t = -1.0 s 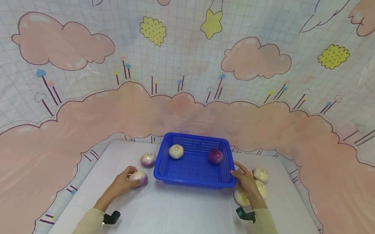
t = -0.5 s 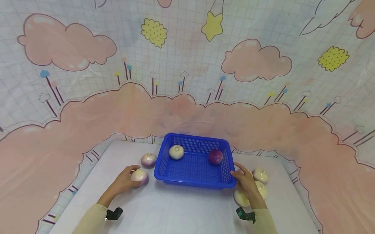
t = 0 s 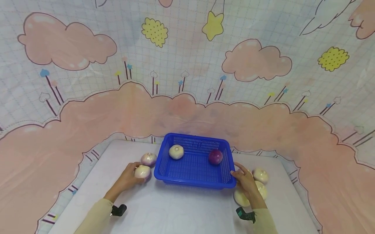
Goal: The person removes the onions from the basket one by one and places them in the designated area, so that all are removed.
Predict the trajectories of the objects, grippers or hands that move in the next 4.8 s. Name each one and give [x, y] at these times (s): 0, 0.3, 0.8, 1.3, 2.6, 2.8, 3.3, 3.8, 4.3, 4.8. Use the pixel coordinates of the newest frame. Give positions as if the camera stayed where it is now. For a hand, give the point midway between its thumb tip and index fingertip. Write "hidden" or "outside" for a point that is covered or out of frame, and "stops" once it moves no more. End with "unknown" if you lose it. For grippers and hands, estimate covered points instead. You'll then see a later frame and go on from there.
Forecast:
left hand: [140, 172] [142, 170] [139, 169] [138, 161] [170, 140] [177, 139] [192, 139] [199, 143] [206, 148] [207, 149]

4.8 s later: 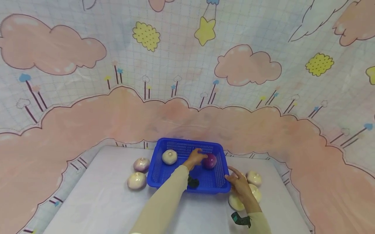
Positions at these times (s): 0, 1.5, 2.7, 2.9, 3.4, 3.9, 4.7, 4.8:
purple and white onion: [209, 161] [211, 172] [204, 159] [202, 159] [194, 157] [186, 156] [165, 154] [162, 153]
left hand: [201, 153] [209, 169] [203, 156] [201, 156] [194, 154] [186, 153] [163, 151] [160, 151]

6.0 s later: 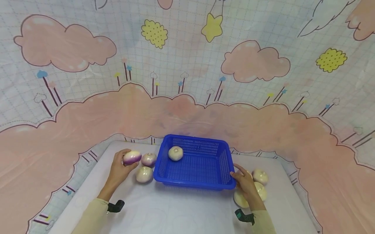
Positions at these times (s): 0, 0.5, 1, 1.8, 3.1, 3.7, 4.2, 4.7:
purple and white onion: [132, 158] [130, 164] [130, 164] [133, 164] [133, 168] stops
left hand: [130, 157] [127, 163] [128, 164] [129, 163] [136, 153] [147, 148] [159, 143] [168, 138]

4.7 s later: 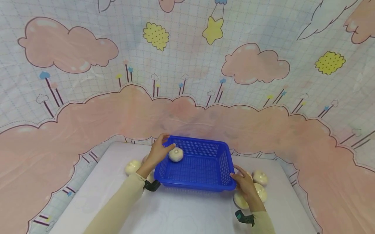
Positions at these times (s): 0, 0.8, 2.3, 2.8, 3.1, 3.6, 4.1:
white onion: [176, 155] [176, 155] [182, 158] [183, 158] [182, 157] [185, 151] [184, 149]
left hand: [169, 139] [176, 142] [178, 154] [180, 155] [180, 154] [182, 148] [181, 146]

